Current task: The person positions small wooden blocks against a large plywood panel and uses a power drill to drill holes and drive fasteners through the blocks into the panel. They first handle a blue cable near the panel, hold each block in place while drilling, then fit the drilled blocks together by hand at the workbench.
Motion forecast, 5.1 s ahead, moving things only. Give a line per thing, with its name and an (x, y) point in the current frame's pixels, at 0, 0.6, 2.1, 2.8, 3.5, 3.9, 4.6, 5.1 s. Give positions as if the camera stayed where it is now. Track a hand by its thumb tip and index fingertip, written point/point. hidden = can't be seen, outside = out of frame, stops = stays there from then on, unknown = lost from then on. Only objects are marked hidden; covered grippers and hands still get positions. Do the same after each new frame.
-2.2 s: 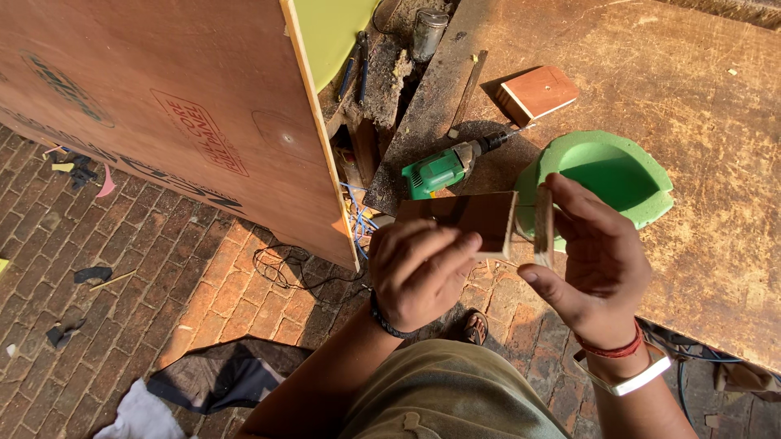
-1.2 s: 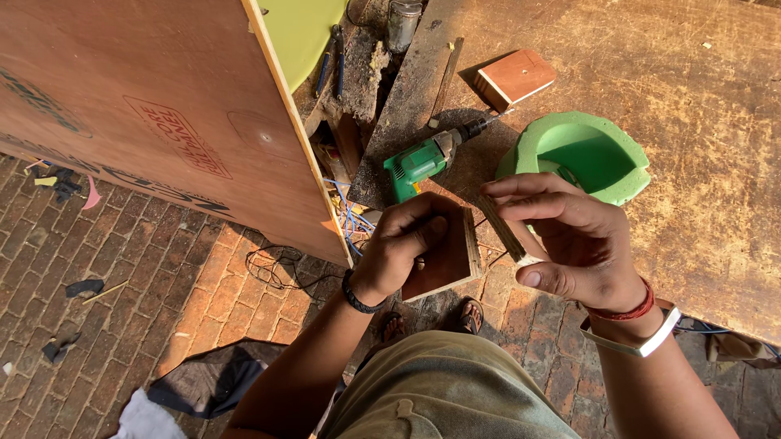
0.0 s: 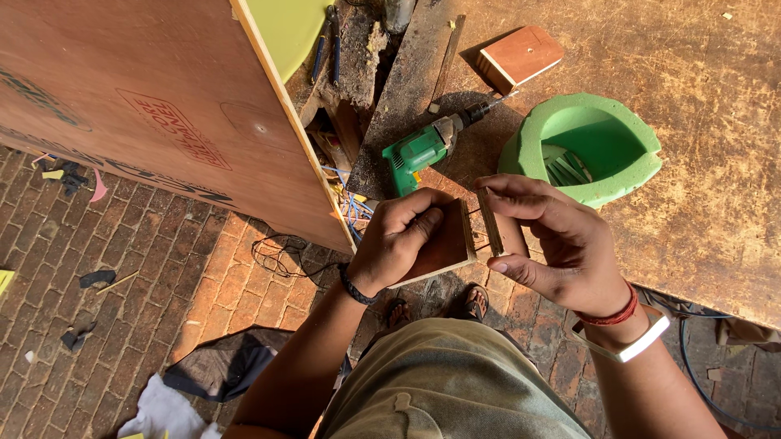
long plywood block with hole: (433, 244) (442, 235) (456, 248) (458, 251) (509, 202) (724, 224) (690, 235) (698, 243)
short plywood block with nails: (498, 226) (500, 220) (509, 196) (504, 196) (470, 150) (662, 202) (676, 223) (683, 233)
left hand: (439, 211)/(452, 207) (466, 263)/(462, 198) (491, 220)/(495, 223) (494, 222)/(498, 213) (489, 160)/(499, 180) (596, 226)/(606, 252) (572, 259)/(579, 270) (595, 252)/(598, 260)
right hand: (496, 270)/(491, 206) (491, 266)/(490, 198) (488, 237)/(488, 170) (492, 220)/(480, 175) (508, 233)/(523, 216) (731, 232)/(748, 233) (703, 243)/(703, 251) (705, 246)/(707, 250)

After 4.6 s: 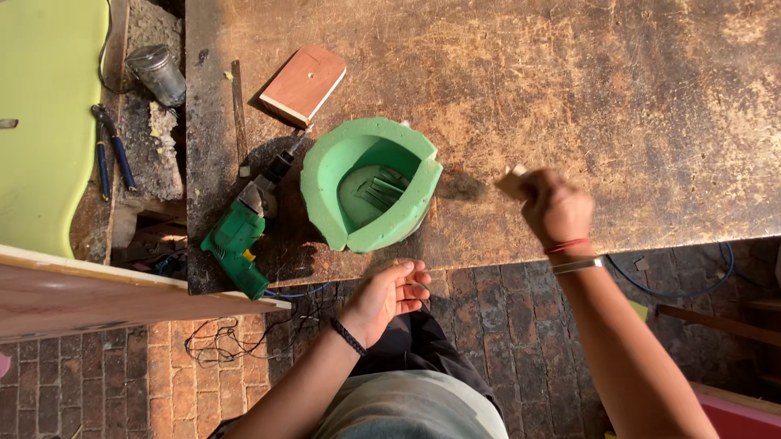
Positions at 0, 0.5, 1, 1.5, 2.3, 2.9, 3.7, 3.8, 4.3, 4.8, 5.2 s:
long plywood block with hole: (515, 183) (525, 187) (536, 183) (573, 156) (537, 140) (467, 204) outside outside outside outside outside
short plywood block with nails: (484, 187) (510, 183) (517, 181) (525, 158) (471, 156) (401, 221) outside outside outside outside outside
left hand: (407, 265)/(422, 269) (424, 248)/(434, 252) (446, 236)/(453, 239) (556, 188)/(544, 108) (518, 154)/(472, 138) (443, 237)/(374, 192) outside outside outside outside outside
right hand: (527, 186)/(531, 193) (531, 188)/(534, 190) (547, 182)/(554, 188) (610, 149)/(598, 152) (556, 134)/(548, 138) (485, 193)/(479, 179) outside outside outside outside outside

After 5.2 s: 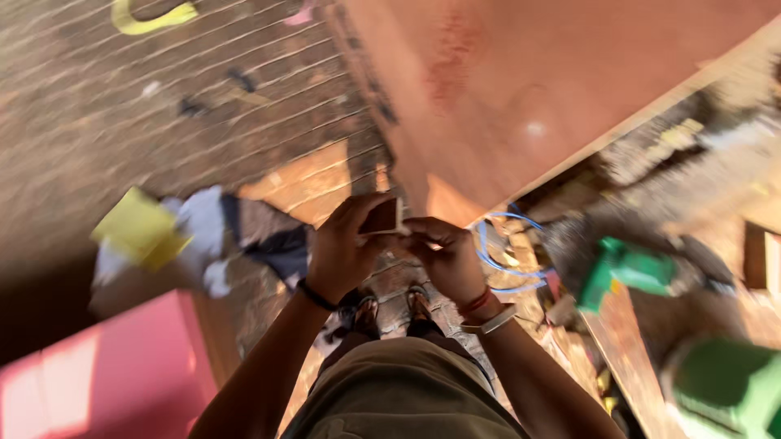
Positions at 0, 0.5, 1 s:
long plywood block with hole: (412, 240) (480, 334) outside
short plywood block with nails: (382, 217) (479, 291) outside
left hand: (398, 235)/(386, 195) (474, 320)/(483, 275) outside
right hand: (409, 245)/(407, 227) (488, 326)/(491, 309) outside

